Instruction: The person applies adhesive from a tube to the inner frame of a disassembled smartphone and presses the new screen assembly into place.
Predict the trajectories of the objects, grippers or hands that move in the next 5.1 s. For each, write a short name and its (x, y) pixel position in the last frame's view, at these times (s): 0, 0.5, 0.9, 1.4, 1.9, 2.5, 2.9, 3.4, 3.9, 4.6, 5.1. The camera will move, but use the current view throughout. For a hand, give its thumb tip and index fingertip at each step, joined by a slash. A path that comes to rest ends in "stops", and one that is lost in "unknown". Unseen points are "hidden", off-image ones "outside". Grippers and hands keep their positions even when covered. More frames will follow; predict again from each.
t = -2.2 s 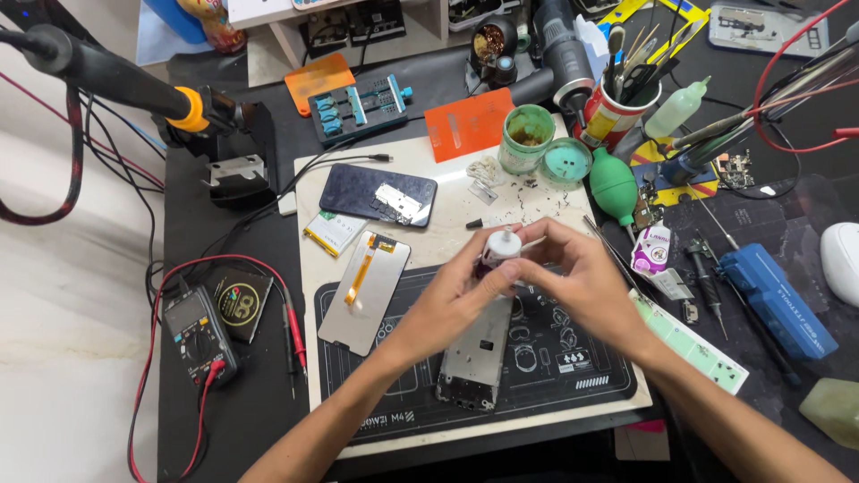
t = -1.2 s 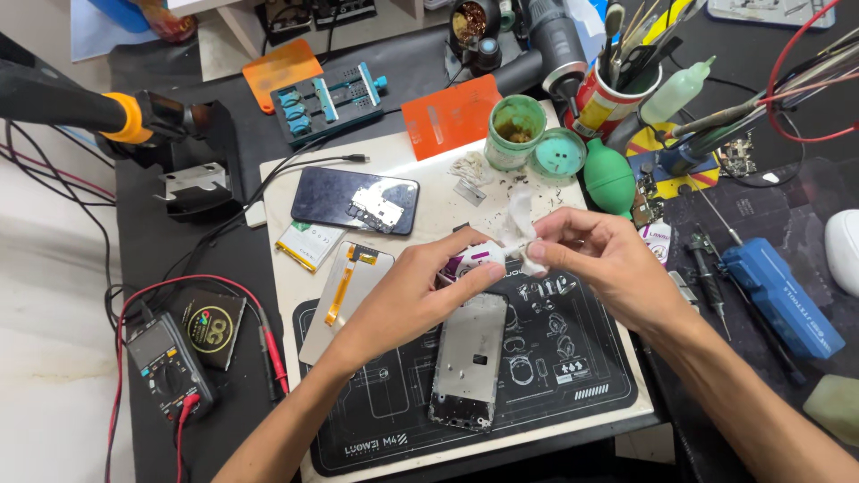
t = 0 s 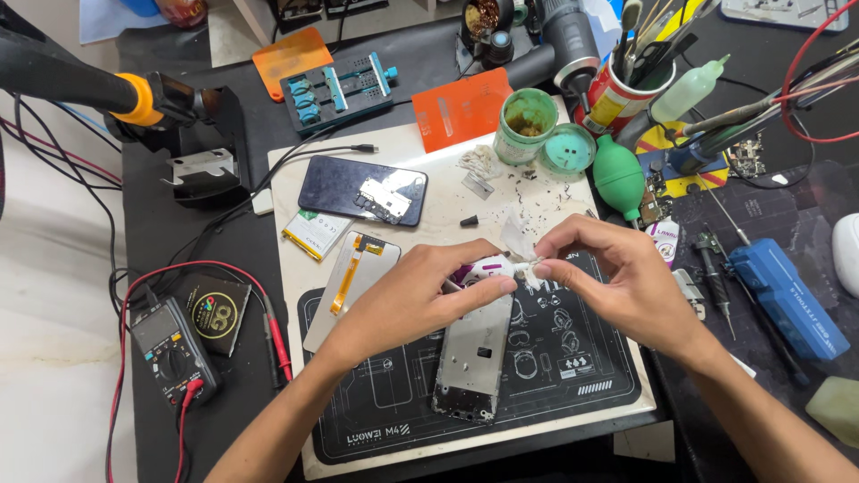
white and purple adhesive tube: (485, 271) (488, 253) (483, 257) (486, 264) (439, 194) (435, 185) (437, 195) (441, 202) (474, 242) (478, 251) (479, 252)
crumpled white tissue: (522, 252) (536, 240) (534, 241) (579, 207) (520, 235) stops
small black tube cap: (468, 221) (468, 221) (468, 221) (468, 221) (468, 221) (468, 221) (466, 234) (525, 206) (587, 236) (593, 254) (589, 252)
left hand: (508, 290)/(503, 275) (507, 266)/(494, 242) (496, 245)/(478, 267) (520, 271)/(488, 260) (436, 195)/(455, 193) (438, 199)/(447, 188) (446, 199)/(453, 198) (456, 212)/(464, 205) (494, 258)/(499, 237) (495, 276)/(505, 244) (494, 277)/(507, 249)
right hand: (544, 275)/(537, 259) (551, 265)/(550, 253) (547, 266)/(551, 249) (570, 232)/(579, 223) (597, 218)/(591, 196) (541, 237)/(526, 212) (498, 248)/(483, 231) (527, 228)/(526, 201) (595, 242)/(603, 221) (601, 265)/(617, 246) (595, 264)/(610, 242)

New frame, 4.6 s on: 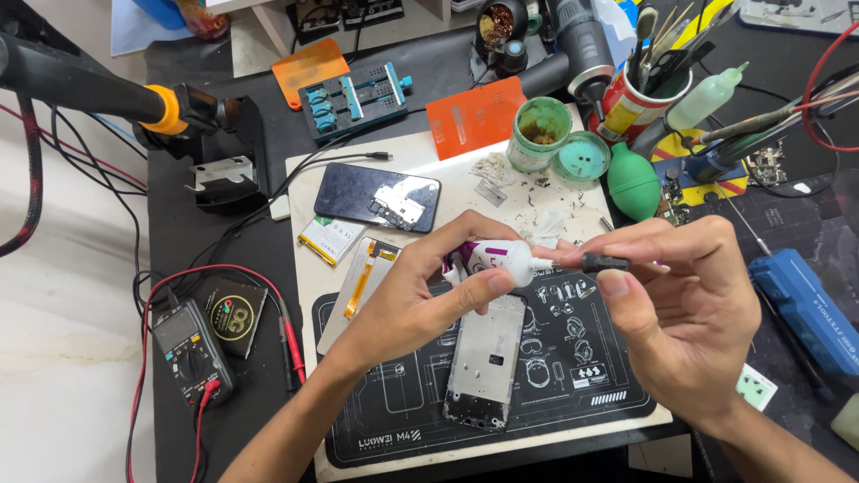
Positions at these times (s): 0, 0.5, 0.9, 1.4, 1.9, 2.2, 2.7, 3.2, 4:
white and purple adhesive tube: (490, 259) (491, 260) (491, 259) (494, 259) (493, 254) (503, 248) (529, 231) stops
small black tube cap: (604, 263) (600, 261) (549, 264) hidden hidden hidden (565, 235) stops
phone screen assembly with orange flex cable: (357, 291) (357, 291) (357, 291) (357, 291) (357, 291) (357, 291) (375, 285) (379, 287) (473, 284)
left hand: (506, 284)/(516, 253) (505, 285)/(518, 257) (512, 286)/(516, 257) (517, 281)/(499, 266) (513, 275)/(491, 254) (515, 276)/(496, 235) (418, 293)/(360, 225) (403, 297)/(353, 242) (497, 325)/(508, 322)
right hand: (613, 274)/(629, 255) (607, 273)/(622, 251) (559, 275)/(567, 257) (544, 258)/(543, 283) (541, 269)/(547, 259) (535, 255)/(537, 255) (592, 217)/(594, 201) (569, 223)/(577, 241) (546, 262)/(490, 259)

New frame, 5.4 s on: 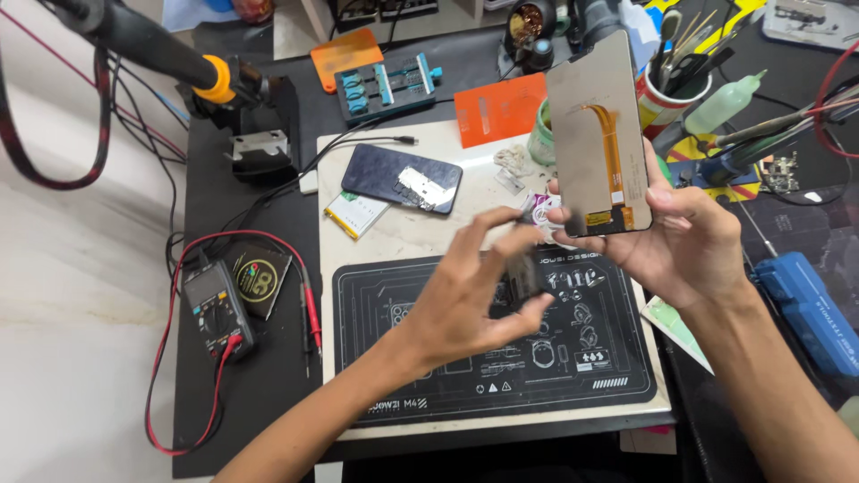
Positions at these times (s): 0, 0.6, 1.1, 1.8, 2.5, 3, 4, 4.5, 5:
phone screen assembly with orange flex cable: (597, 138) (624, 128) (523, 201) (529, 210) (501, 237) (493, 239) (498, 250) (505, 280) (513, 277)
silver and black phone inner frame: (521, 272) (464, 213) (464, 284) (461, 325) stops
black-handled cleaning brush: hidden hidden hidden hidden hidden hidden (566, 295) (601, 264) (641, 229)
left hand: (545, 308)/(538, 235) (450, 224)/(423, 150) (462, 271)/(483, 227) (455, 213)/(500, 205) (462, 174)/(538, 193) (463, 175)/(545, 202) (512, 241)/(558, 218) (516, 259)/(566, 254) (535, 245)/(563, 248)
right hand: (647, 194)/(596, 125) (694, 213)/(607, 131) (572, 272)/(541, 174) (536, 256)/(526, 196) (659, 72)/(693, 32) (729, 35)/(759, 18) (631, 325)/(573, 289) (672, 284)/(638, 278) (674, 238)/(663, 211)

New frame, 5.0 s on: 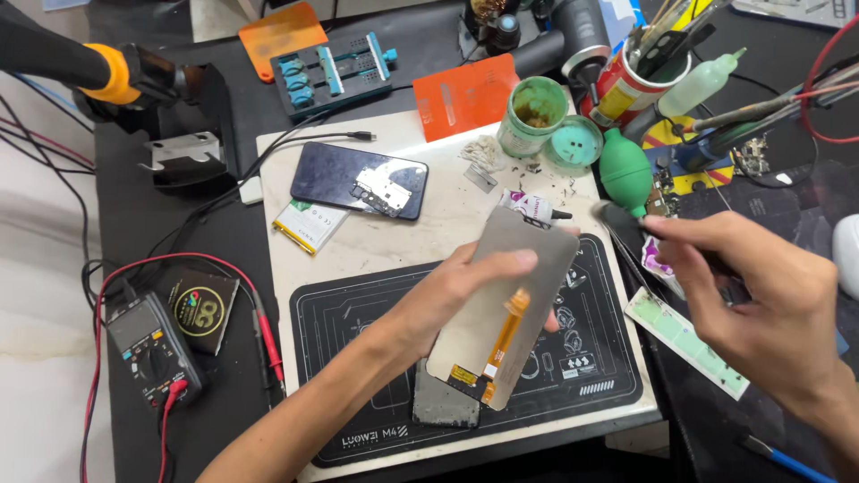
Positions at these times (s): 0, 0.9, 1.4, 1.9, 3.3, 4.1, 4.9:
phone screen assembly with orange flex cable: (503, 307) (514, 320) (510, 303) (516, 307) (502, 305) (524, 330) (507, 306)
black-handled cleaning brush: (635, 235) (631, 264) (626, 234) (620, 201) (575, 213) (610, 219) (577, 192)
left hand: (523, 261)/(549, 253) (532, 353)/(567, 273) (489, 210)/(554, 223) (496, 213)/(568, 224) (466, 200)/(564, 266) (498, 223)/(573, 308) (469, 203)/(561, 262)
right hand: (671, 244)/(659, 216) (701, 292)/(664, 259) (620, 379)/(549, 336) (669, 252)/(644, 201) (632, 247)/(592, 214) (570, 263)/(573, 262) (548, 215)/(560, 217)

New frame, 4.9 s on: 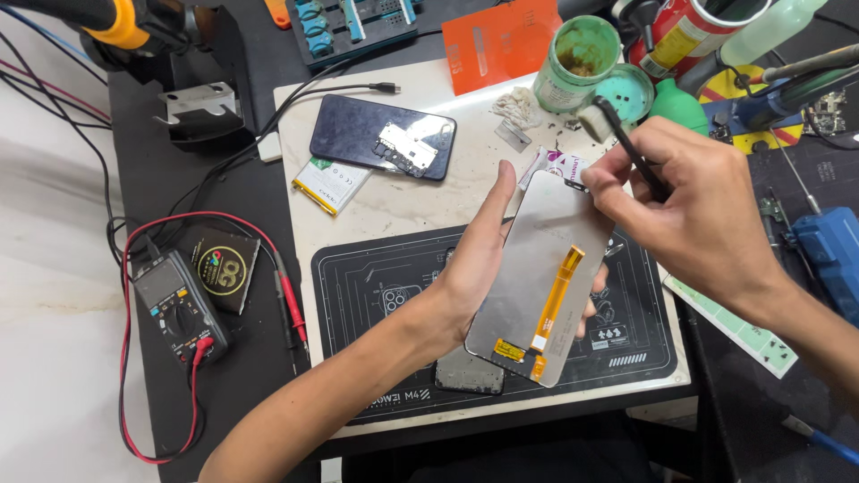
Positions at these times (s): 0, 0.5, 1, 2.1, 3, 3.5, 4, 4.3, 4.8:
phone screen assembly with orange flex cable: (540, 278) (510, 231) (482, 213) (480, 227) (480, 218) (454, 203) (453, 219) (462, 223) (458, 214)
black-handled cleaning brush: (631, 150) (676, 194) (522, 305) (582, 235) (592, 212) (556, 301) (515, 400) (538, 405) outside
left hand: (503, 161)/(605, 231) (446, 135)/(562, 163) (404, 136)/(527, 144) (392, 160)/(520, 148) (395, 145)/(515, 142) (362, 134)/(479, 118) (353, 165)/(466, 140) (360, 164)/(481, 140) (368, 150)/(483, 135)
right hand: (593, 178)/(607, 180) (635, 219)/(670, 220) (586, 337)/(550, 291) (529, 277)/(548, 236) (544, 250)/(540, 229) (599, 222)/(600, 227) (516, 336)/(490, 306) (508, 338)/(504, 328) outside

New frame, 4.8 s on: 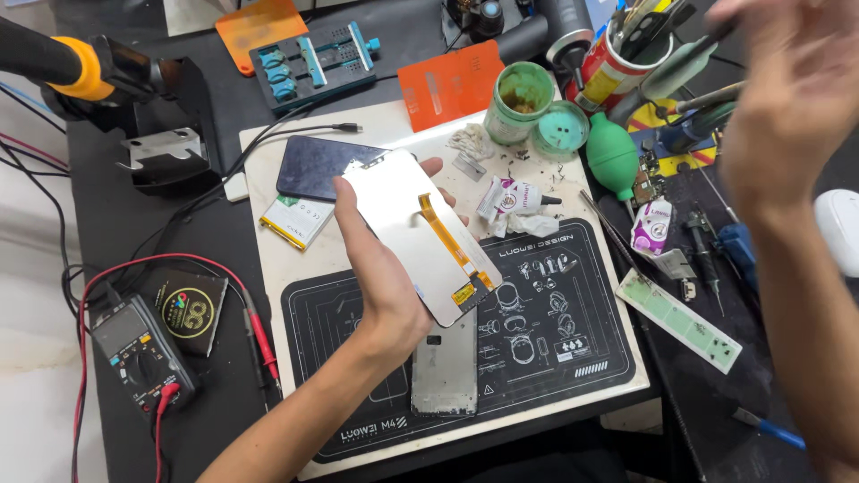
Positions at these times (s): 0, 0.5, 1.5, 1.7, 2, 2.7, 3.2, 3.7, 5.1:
phone screen assembly with orange flex cable: (421, 236) (414, 221) (517, 152) (502, 152) (509, 160) (542, 124) (496, 177) (435, 207) (412, 233)
silver and black phone inner frame: (444, 362) (444, 362) (444, 362) (449, 358) (445, 366) (374, 233) (347, 228) (346, 233) (364, 252)
left hand: (335, 182)/(440, 164) (337, 162)/(436, 149) (455, 320)/(430, 249) (451, 370)/(431, 260) (447, 360)/(431, 270) (378, 198)/(390, 174) (330, 206)/(393, 175) (381, 246)/(395, 192) (415, 273)/(419, 212)
right hand: (752, 30)/(734, 28) (676, 58)/(694, 34) (587, 146)/(525, 131) (577, 150)/(511, 141) (578, 158)/(508, 149) (599, 133)/(536, 100) (508, 245)/(509, 148) (451, 296)/(453, 206) (439, 307)/(432, 225)

